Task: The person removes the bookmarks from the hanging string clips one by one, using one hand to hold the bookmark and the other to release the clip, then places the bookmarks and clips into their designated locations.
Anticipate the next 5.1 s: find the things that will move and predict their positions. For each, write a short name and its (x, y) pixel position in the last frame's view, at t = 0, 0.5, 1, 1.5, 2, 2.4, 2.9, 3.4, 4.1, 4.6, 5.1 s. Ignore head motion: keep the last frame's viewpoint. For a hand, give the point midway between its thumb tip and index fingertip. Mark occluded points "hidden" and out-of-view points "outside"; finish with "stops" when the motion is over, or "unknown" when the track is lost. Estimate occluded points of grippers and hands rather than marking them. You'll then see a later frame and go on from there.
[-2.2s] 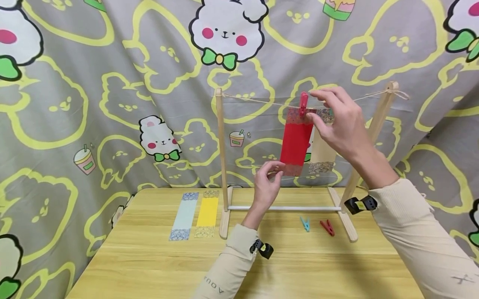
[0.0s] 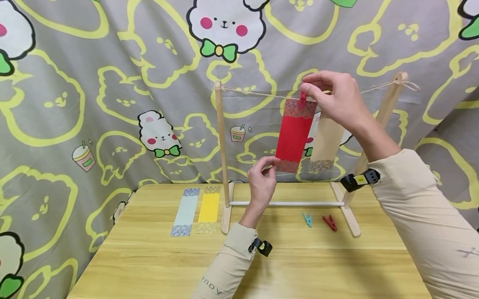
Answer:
red bookmark: (293, 137) (293, 137) (286, 138) (280, 143) (274, 146) (268, 147) (260, 146) (250, 147) (238, 150) (228, 151) (213, 154)
red clothespin: (302, 98) (303, 96) (305, 87) (314, 78) (314, 85) (316, 97) (319, 111) (320, 122) (324, 137) (326, 146) (327, 151)
left hand: (278, 163) (278, 164) (272, 165) (266, 169) (260, 172) (254, 174) (247, 175) (238, 176) (227, 179) (218, 180) (206, 183)
right hand: (303, 84) (305, 84) (310, 72) (323, 66) (324, 77) (327, 89) (331, 103) (332, 114) (335, 131) (338, 141) (340, 146)

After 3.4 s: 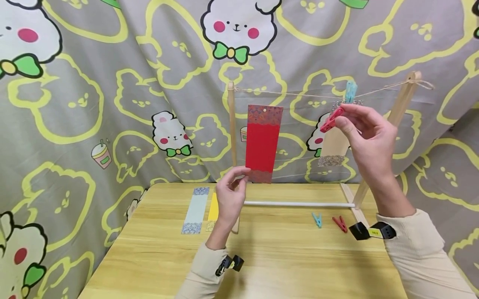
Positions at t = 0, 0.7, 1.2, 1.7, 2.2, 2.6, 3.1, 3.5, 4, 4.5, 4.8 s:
red bookmark: (262, 145) (249, 148) (239, 150) (225, 152) (214, 155) (205, 157) (201, 157) (195, 156) (188, 156) stops
red clothespin: (332, 120) (335, 136) (337, 144) (338, 150) (339, 154) (338, 160) (340, 167) (341, 171) (338, 173) (335, 175) (334, 175)
left hand: (249, 174) (238, 177) (229, 178) (217, 181) (207, 183) (199, 185) (195, 185) (189, 184) (183, 184) stops
right hand: (343, 113) (346, 130) (349, 140) (351, 145) (351, 152) (350, 157) (352, 165) (353, 168) (349, 170) (344, 172) (343, 172)

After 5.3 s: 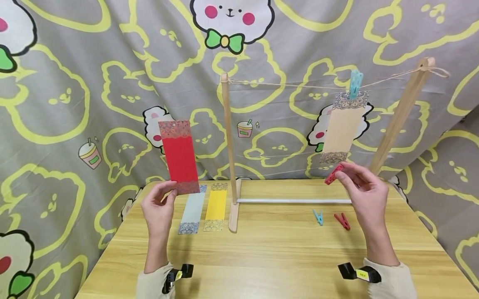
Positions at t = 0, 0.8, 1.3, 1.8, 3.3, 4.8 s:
red bookmark: (180, 159) (180, 162) (179, 164) (179, 167) (174, 171) (172, 176)
red clothespin: (334, 174) (331, 177) (328, 180) (326, 182) (319, 188) (315, 195)
left hand: (175, 186) (174, 190) (171, 191) (170, 194) (166, 197) (165, 201)
right hand: (343, 171) (339, 173) (336, 175) (332, 177) (324, 182) (319, 188)

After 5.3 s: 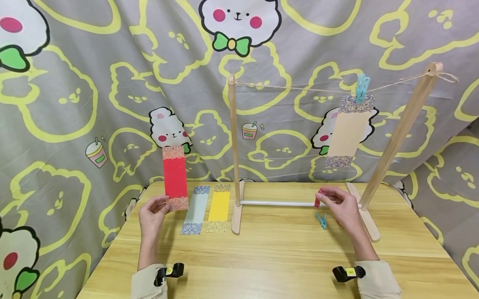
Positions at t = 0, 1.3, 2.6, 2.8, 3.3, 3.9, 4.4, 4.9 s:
red bookmark: (175, 178) (175, 184) (172, 190) (172, 192) (172, 195) (173, 200) (174, 201) (175, 204)
red clothespin: (318, 199) (316, 205) (314, 212) (314, 213) (312, 215) (310, 216) stops
left hand: (167, 203) (165, 208) (160, 213) (159, 215) (158, 217) (158, 221) (159, 223) (159, 225)
right hand: (321, 193) (319, 198) (316, 201) (315, 202) (313, 205) (310, 207) stops

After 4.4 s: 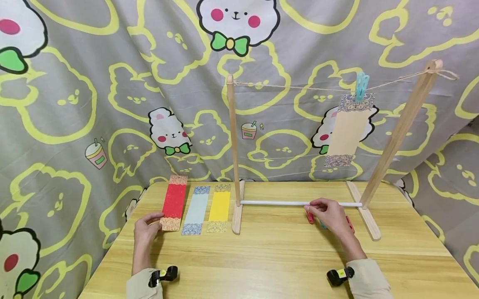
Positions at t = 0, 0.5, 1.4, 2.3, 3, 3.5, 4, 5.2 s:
left hand: (159, 223) (160, 225) (160, 227) (165, 225) (162, 215) (162, 210) (164, 205) (178, 197)
right hand: (309, 207) (308, 208) (304, 215) (305, 216) (308, 203) (311, 200) (314, 195) (326, 189)

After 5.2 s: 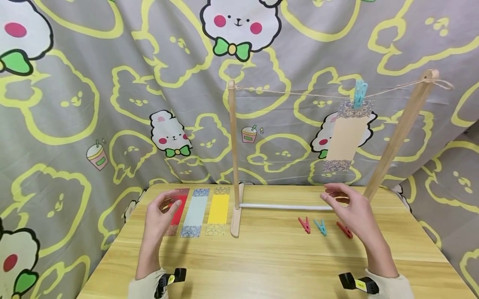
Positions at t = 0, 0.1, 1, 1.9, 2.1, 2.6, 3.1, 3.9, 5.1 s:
left hand: (178, 199) (179, 199) (187, 195) (211, 196) (215, 195) (236, 192) (251, 189) (267, 185) (291, 175)
right hand: (324, 193) (325, 193) (329, 190) (347, 187) (345, 187) (345, 186) (348, 180) (354, 173) (359, 151)

